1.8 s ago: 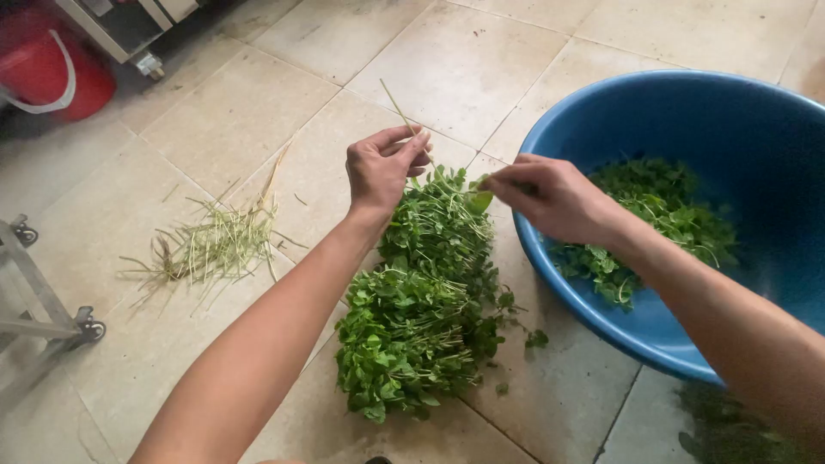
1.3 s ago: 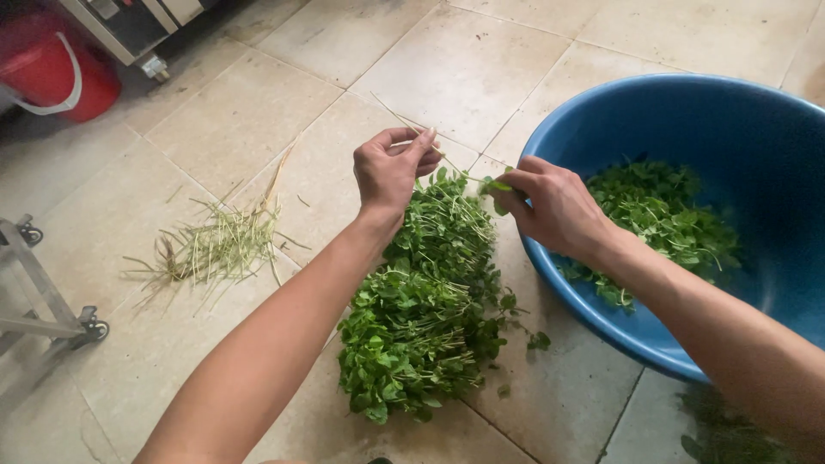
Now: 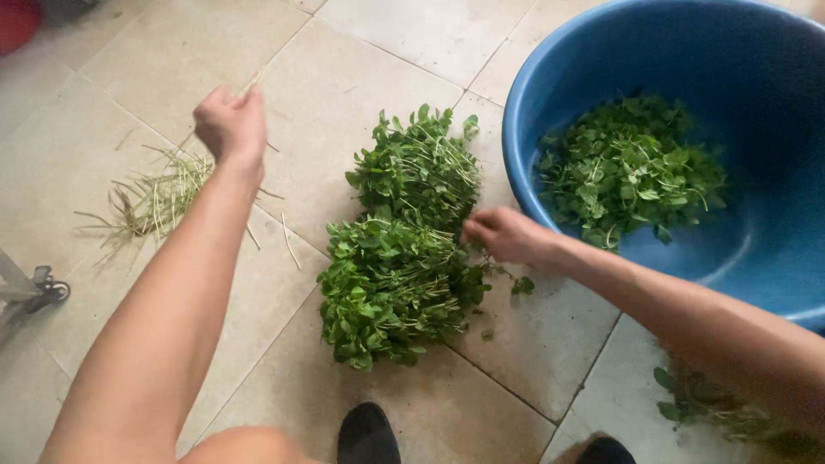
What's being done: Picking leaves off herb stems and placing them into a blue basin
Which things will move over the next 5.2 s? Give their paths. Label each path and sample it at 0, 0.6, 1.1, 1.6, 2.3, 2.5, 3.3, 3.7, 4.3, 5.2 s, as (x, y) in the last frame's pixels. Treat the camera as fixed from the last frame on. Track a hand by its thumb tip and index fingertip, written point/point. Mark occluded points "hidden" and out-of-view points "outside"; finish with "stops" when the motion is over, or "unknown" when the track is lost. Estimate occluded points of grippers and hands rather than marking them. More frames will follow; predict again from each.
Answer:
herb sprig: hidden (492, 272) (466, 188) (467, 161) (311, 112) hidden hidden hidden hidden hidden
herb sprig: hidden hidden hidden hidden hidden hidden (460, 171) (463, 165) (464, 144) (445, 126)
left hand: (256, 98)/(228, 92) (391, 158)/(390, 153) (456, 162)/(454, 157) (469, 143)/(462, 135) (318, 121)/(310, 113) (261, 160)/(233, 159) (459, 157)/(458, 154) (455, 133)/(450, 133) (454, 134)/(445, 131) (438, 109)/(432, 112)
right hand: (467, 226)/(465, 247) (487, 291)/(491, 290) (473, 195)/(469, 191) (471, 173)/(465, 171) (460, 223)/(462, 229) (462, 267)/(464, 254) (453, 135)/(452, 156) (460, 146)/(456, 156) (468, 124)/(463, 157) (463, 150)/(467, 165)

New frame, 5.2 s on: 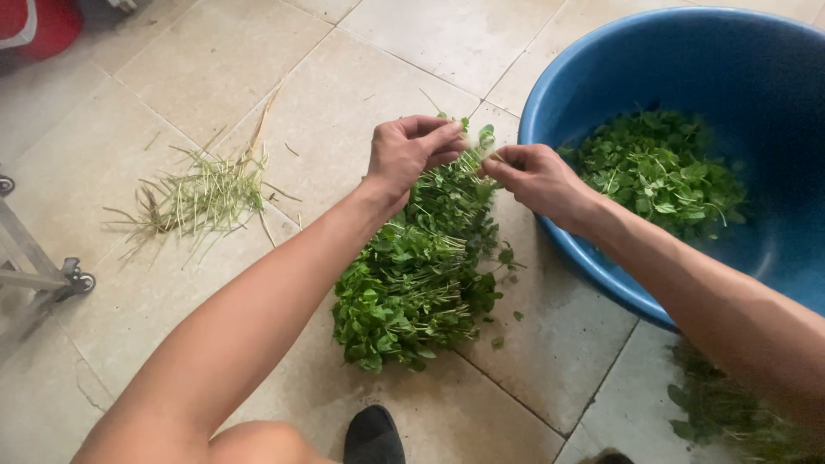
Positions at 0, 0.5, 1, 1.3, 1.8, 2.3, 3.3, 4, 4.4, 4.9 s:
herb sprig: hidden hidden hidden (463, 188) (450, 147) (448, 134) (456, 143) (438, 123) hidden hidden
handful of picked herb leaves: hidden hidden hidden hidden hidden (504, 180) (503, 181) (487, 185) (497, 167) (512, 142)
left hand: (458, 123)/(451, 125) (287, 112)/(276, 115) (406, 167)/(409, 158) (441, 190)/(451, 181) (456, 126)/(446, 128) (456, 115)/(444, 114) (461, 128)/(447, 126) (444, 135)/(438, 132) (270, 157)/(258, 159) (403, 167)/(410, 161)
right hand: (481, 163)/(484, 177) (465, 216)/(473, 226) (462, 216)/(468, 219) (474, 178)/(480, 175) (451, 190)/(453, 202) (491, 138)/(485, 161) (477, 145)/(471, 151) (468, 176)/(462, 186) (467, 247)/(474, 251) (468, 177)/(472, 177)

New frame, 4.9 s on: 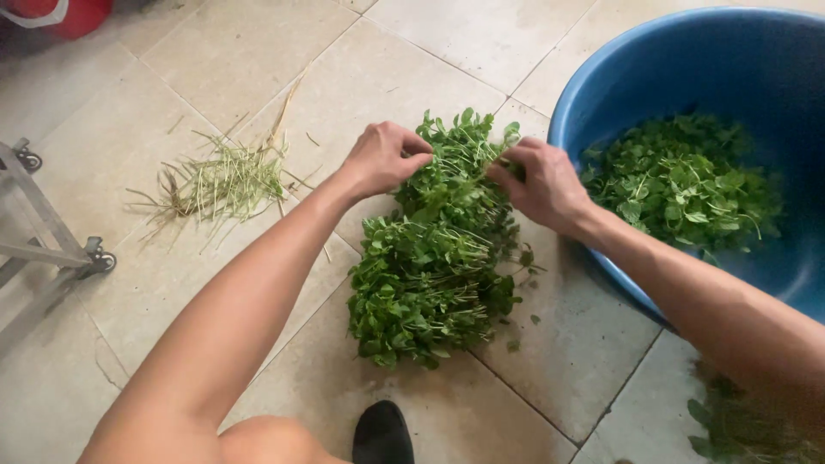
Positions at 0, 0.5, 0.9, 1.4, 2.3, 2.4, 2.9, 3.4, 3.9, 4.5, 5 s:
long herb sprig: (467, 193) (475, 154) (500, 140) (492, 181) (513, 173) (499, 181) (502, 189) (476, 167) (485, 157) (494, 140) (491, 136)
handful of picked herb leaves: (540, 136) (561, 106) (602, 83) (553, 121) (530, 135) (537, 126) (532, 137) (544, 149) (523, 165) (537, 156) (531, 145)
left hand: (425, 158)/(433, 153) (492, 165)/(482, 134) (451, 166)/(449, 170) (514, 153)/(508, 133) (501, 100)/(483, 98) (503, 94)/(484, 91) (494, 93)/(475, 92) (476, 85)/(461, 81) (461, 74)/(450, 74) (495, 99)/(486, 92) (487, 102)/(477, 103)
right hand: (491, 171)/(494, 171) (521, 101)/(525, 103) (572, 76)/(570, 84) (517, 128)/(519, 127) (501, 137)/(504, 135) (508, 121)/(505, 133) (500, 131)/(500, 137) (524, 99)/(525, 133) (490, 162)/(491, 164) (517, 117)/(511, 133) (501, 141)/(495, 137)

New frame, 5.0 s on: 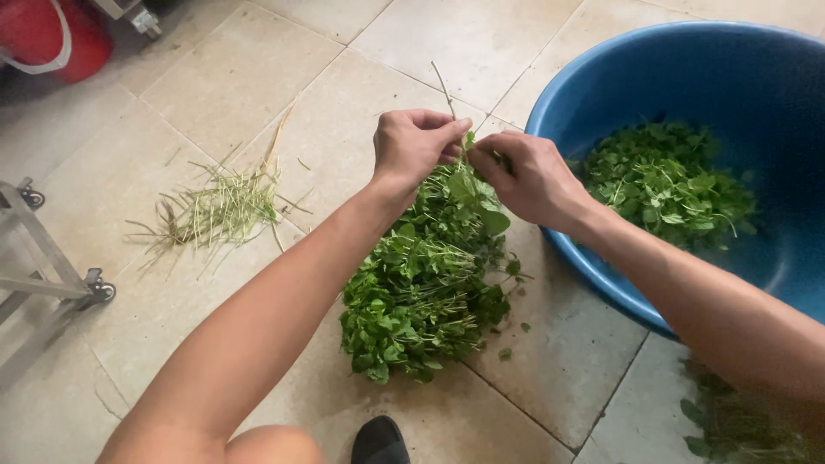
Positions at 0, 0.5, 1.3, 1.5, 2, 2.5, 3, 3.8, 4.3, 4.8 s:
long herb sprig: (467, 157) (452, 149) (445, 147) (457, 123) (457, 120) (457, 116) hidden hidden hidden hidden
handful of picked herb leaves: (504, 164) (523, 140) (511, 166) (521, 146) (536, 131) (498, 164) (545, 135) (594, 143) (575, 153) (511, 155)
herb sprig: hidden hidden hidden hidden hidden hidden hidden hidden (505, 243) (476, 185)
left hand: (461, 126)/(453, 127) (446, 108)/(438, 110) (416, 94)/(413, 99) (426, 90)/(422, 98) (433, 96)/(428, 98) (443, 102)/(441, 103) (240, 121)/(226, 137) (528, 278)/(522, 269) (521, 227)/(515, 234) (485, 179)/(488, 169)
right hand: (475, 161)/(471, 158) (507, 107)/(508, 133) (492, 172)/(487, 167) (500, 147)/(501, 147) (514, 113)/(528, 120) (492, 141)/(488, 140) (554, 97)/(540, 108) (578, 107)/(566, 125) (542, 127)/(539, 142) (470, 161)/(473, 172)

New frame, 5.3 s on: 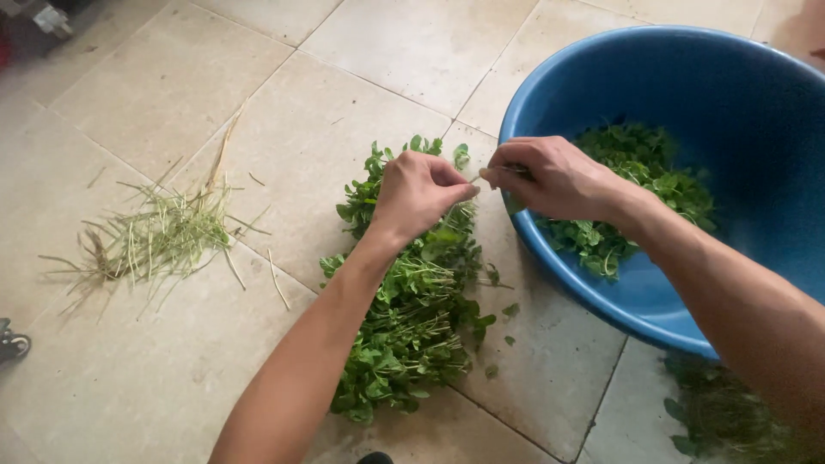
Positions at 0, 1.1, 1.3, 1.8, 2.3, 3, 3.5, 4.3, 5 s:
handful of picked herb leaves: (516, 180) (500, 168) (504, 165) (502, 162) (512, 173) (511, 153) (496, 160) (530, 149) (543, 154)
herb sprig: (455, 222) (470, 185) (469, 188) (470, 191) (440, 162) (440, 140) (468, 149) hidden hidden
herb sprig: hidden hidden hidden hidden hidden hidden hidden (483, 264) (477, 233)
left hand: (471, 191)/(470, 186) (464, 148)/(451, 148) (460, 148)/(453, 145) (456, 141)/(447, 138) (408, 131)/(398, 138) (401, 105)/(394, 118) (455, 129)/(446, 133) (473, 267)/(479, 274) (476, 205)/(478, 199)
right hand: (491, 178)/(498, 186) (475, 164)/(471, 171) (477, 155)/(475, 157) (474, 157)/(475, 171) (482, 179)/(472, 171) (495, 144)/(497, 153) (485, 151)/(475, 153) (525, 120)/(517, 139) (528, 132)/(518, 146)

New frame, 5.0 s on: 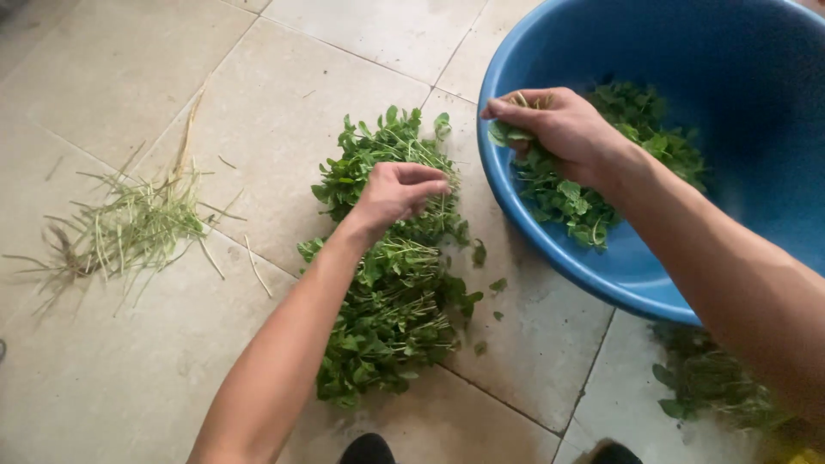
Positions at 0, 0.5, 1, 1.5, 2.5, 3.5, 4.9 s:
handful of picked herb leaves: (512, 129) (472, 186) (478, 155) (542, 112) (524, 144) (469, 164) (489, 169)
herb sprig: (449, 217) (427, 174) (387, 114) hidden hidden hidden hidden
herb sprig: hidden hidden hidden hidden (453, 217) (435, 151) hidden
left hand: (446, 187)/(448, 179) (415, 149)/(406, 143) (414, 122)/(405, 115) (259, 170)/(254, 165) (454, 207)/(458, 194) (426, 143)/(424, 142) (411, 239)/(413, 238)
right hand: (494, 105)/(484, 121) (429, 170)/(423, 177) (459, 117)/(453, 130) (543, 57)/(528, 77) (485, 111)/(490, 125) (442, 156)/(441, 161) (458, 140)/(470, 159)

